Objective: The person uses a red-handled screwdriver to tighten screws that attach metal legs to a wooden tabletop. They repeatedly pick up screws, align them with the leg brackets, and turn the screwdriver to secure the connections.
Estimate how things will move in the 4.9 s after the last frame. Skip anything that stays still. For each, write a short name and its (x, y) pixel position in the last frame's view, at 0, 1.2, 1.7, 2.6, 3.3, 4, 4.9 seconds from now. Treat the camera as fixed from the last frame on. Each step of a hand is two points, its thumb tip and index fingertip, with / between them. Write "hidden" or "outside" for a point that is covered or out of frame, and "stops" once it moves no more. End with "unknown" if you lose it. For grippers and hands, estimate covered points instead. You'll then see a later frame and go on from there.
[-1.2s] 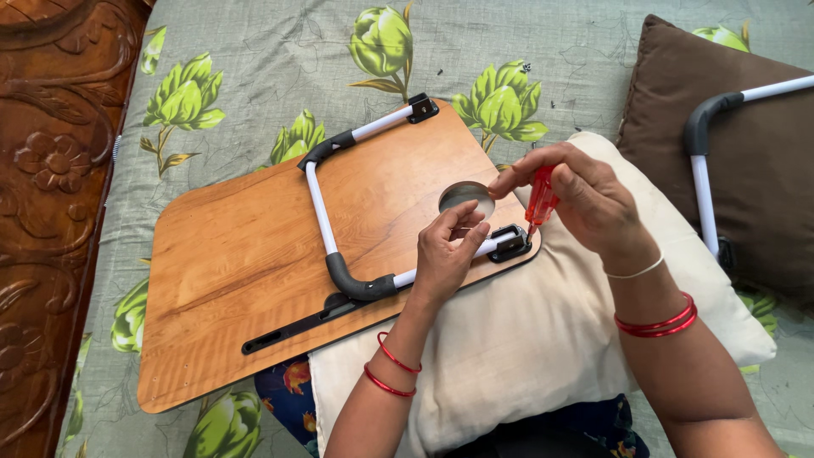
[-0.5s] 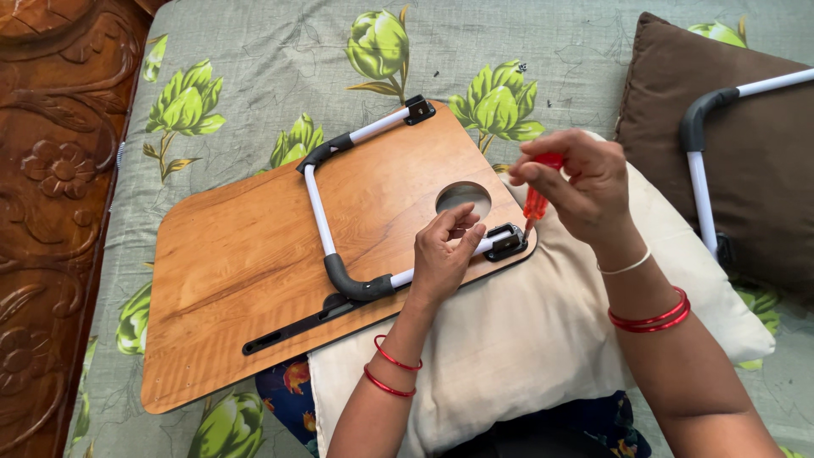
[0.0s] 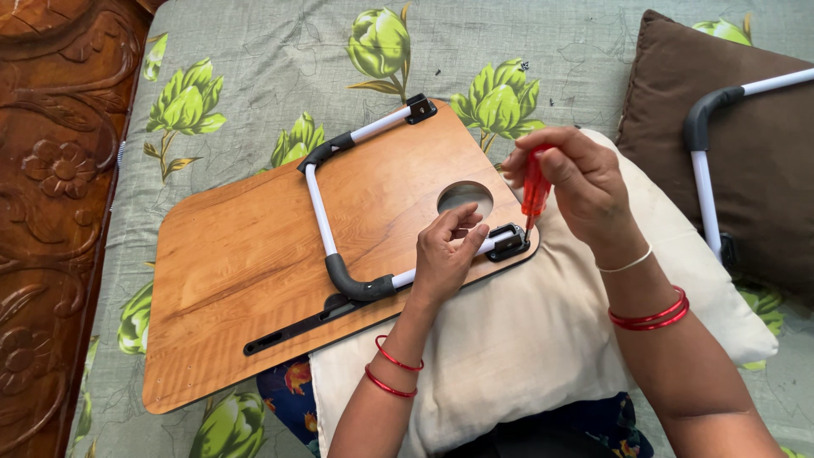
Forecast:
red-handled screwdriver: (534, 192) (523, 197) (511, 190) (515, 176) (524, 183) (527, 186) (504, 181)
left hand: (485, 226)/(474, 206) (488, 230)/(478, 208) (491, 232)/(480, 208) (495, 233)/(487, 208) (492, 232)/(484, 206) (514, 217)/(516, 210) (509, 220)/(513, 214)
right hand: (550, 155)/(522, 146) (500, 176)/(525, 157) (487, 179)/(498, 159) (495, 176)/(504, 143) (500, 160)/(527, 145) (506, 174)/(519, 150) (492, 171)/(492, 141)

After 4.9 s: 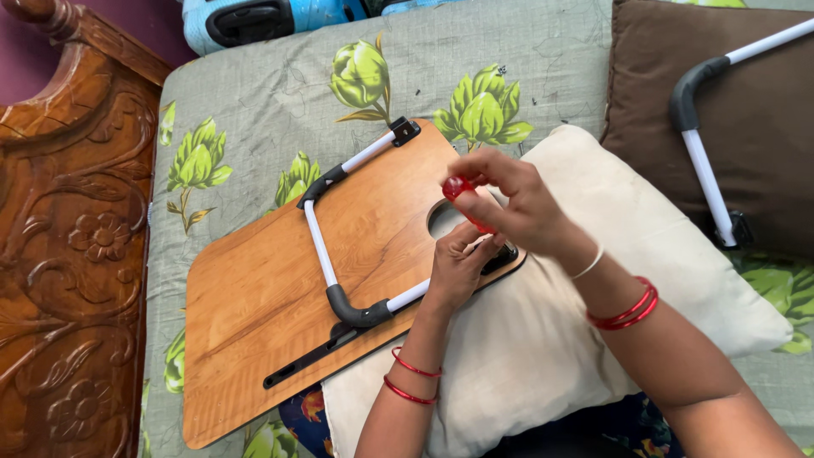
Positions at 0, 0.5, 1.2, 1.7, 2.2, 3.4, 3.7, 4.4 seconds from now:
red-handled screwdriver: (472, 211) (476, 205) (474, 210) (479, 208) (483, 212) (483, 193) (494, 213) (507, 183)
left hand: (500, 236)/(505, 228) (504, 239)/(505, 238) (504, 239)/(508, 239) (506, 241)/(506, 236) (509, 241)/(514, 229) (512, 243)/(507, 232) (520, 246)/(513, 243) (520, 246)/(510, 244)
right hand: (457, 204)/(454, 172) (466, 208)/(467, 185) (478, 212)/(460, 190) (474, 206)/(462, 181) (485, 196)/(464, 179) (446, 189)/(454, 181) (455, 214)/(450, 191) (468, 183)/(476, 169)

